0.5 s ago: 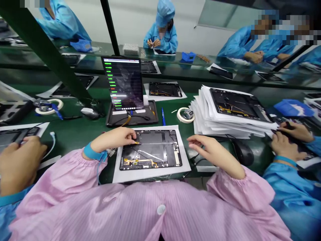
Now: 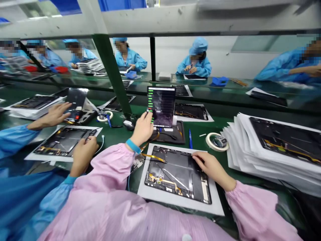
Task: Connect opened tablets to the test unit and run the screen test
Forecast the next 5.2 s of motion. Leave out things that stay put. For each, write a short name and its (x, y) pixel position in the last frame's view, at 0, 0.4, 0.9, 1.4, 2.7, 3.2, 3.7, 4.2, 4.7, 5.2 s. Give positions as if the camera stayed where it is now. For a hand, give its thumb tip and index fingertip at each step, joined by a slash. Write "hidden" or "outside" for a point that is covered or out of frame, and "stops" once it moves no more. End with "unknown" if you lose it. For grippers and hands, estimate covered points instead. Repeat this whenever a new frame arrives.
black charging cable: (231, 207) (231, 207) (231, 207) (228, 223) (213, 183) (220, 191) (216, 186) (216, 188) (215, 182) (216, 182)
left hand: (152, 123)/(153, 114) (160, 126)/(159, 116) (183, 152)/(182, 152) (184, 155)/(181, 153) (187, 154)/(183, 156) (188, 155)/(184, 156) (187, 155)/(183, 157) (187, 155)/(183, 157) (147, 120)/(147, 117) (149, 121)/(150, 112)
right hand: (196, 156)/(193, 157) (195, 157)/(192, 157) (249, 171)/(241, 163) (221, 219)/(226, 217) (213, 184)/(208, 182) (214, 188)/(209, 178) (218, 189)/(212, 184) (215, 187)/(210, 183) (213, 184)/(210, 180) (213, 184)/(211, 180)

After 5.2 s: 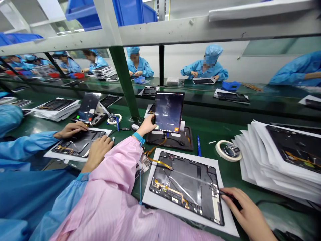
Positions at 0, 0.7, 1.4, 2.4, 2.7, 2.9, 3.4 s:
black charging cable: (227, 195) (227, 195) (224, 198) (231, 196) (272, 209) stops
black USB adapter cable: outside outside outside outside (225, 194) stops
left hand: (156, 125)/(157, 117) (159, 111)/(158, 107) (201, 161)/(196, 160) (201, 165)/(193, 167) (199, 163)/(192, 164) stops
right hand: (224, 197)/(221, 192) (223, 197)/(221, 192) (222, 199)/(221, 200) (230, 198)/(224, 190) (222, 188)/(223, 192) (221, 188)/(225, 192) (223, 188)/(227, 194)

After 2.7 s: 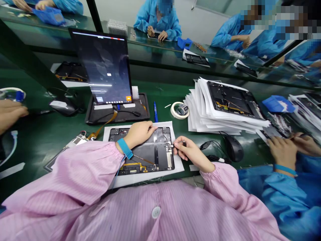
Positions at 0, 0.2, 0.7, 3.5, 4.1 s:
black USB adapter cable: (178, 145) (179, 145) (179, 145) (185, 157) (178, 147)

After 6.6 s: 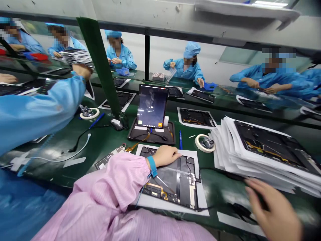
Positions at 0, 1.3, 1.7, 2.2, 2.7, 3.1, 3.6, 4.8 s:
opened black tablet on white foam sheet: (170, 178) (170, 178) (170, 178) (170, 178) (170, 178) (170, 178) (160, 174) (172, 110)
orange flex ribbon cable: hidden (142, 160) (148, 162) (148, 167) (149, 165) (152, 156) (142, 131) (145, 132)
black computer mouse: (260, 199) hidden (272, 201) stops
blue pen: (181, 139) (206, 135) (216, 169) (209, 175) (190, 146) (185, 137) stops
left hand: (182, 154)/(175, 156) (140, 122)/(136, 121) (154, 159)/(149, 157) (148, 164)/(149, 167) (151, 163)/(150, 166) (154, 156)/(153, 158) (143, 129)/(142, 130) (145, 129)/(146, 131)
right hand: (230, 188)/(227, 180) (197, 136)/(194, 136) (196, 160)/(196, 161) (191, 165)/(193, 169) (189, 143)/(186, 139) (201, 140)/(205, 134) (168, 151)/(173, 154) (178, 110)/(181, 109)

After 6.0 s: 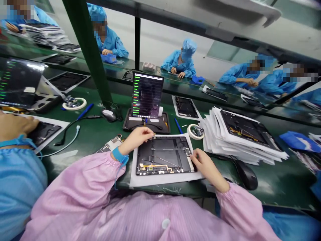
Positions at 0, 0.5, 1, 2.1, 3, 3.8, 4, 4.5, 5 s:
orange flex ribbon cable: (151, 136) (149, 147) (151, 147) (146, 145) stops
black charging cable: hidden hidden hidden hidden (203, 177) (199, 162) (197, 164) (203, 164) (198, 165)
left hand: (155, 135)/(154, 136) (149, 147)/(150, 149) (150, 149)/(152, 151) (148, 113)/(149, 100) (171, 140)/(168, 139) (175, 141)/(173, 142) (176, 141)/(173, 144) (176, 142)/(171, 145) (176, 143)/(171, 145)
right hand: (190, 156)/(196, 160) (153, 151)/(154, 150) (154, 150)/(155, 150) (157, 146)/(156, 147) (206, 179)/(206, 180) (198, 162)/(196, 162) (198, 165)/(192, 162) (199, 164)/(198, 155) (199, 164)/(194, 164)

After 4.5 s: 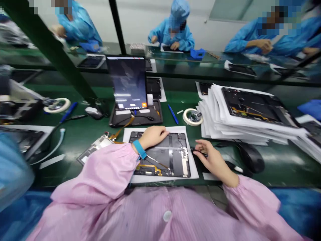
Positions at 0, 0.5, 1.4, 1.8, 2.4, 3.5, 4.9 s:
left hand: (169, 133)/(165, 136) (169, 133)/(165, 137) (158, 116)/(158, 116) (120, 107)/(118, 106) (124, 105)/(120, 104) unknown
right hand: (196, 153)/(195, 144) (196, 154)/(190, 154) (193, 154)/(190, 153) (192, 154)/(190, 152) (192, 154)/(191, 151) (193, 154)/(191, 151) (199, 161)/(191, 149)

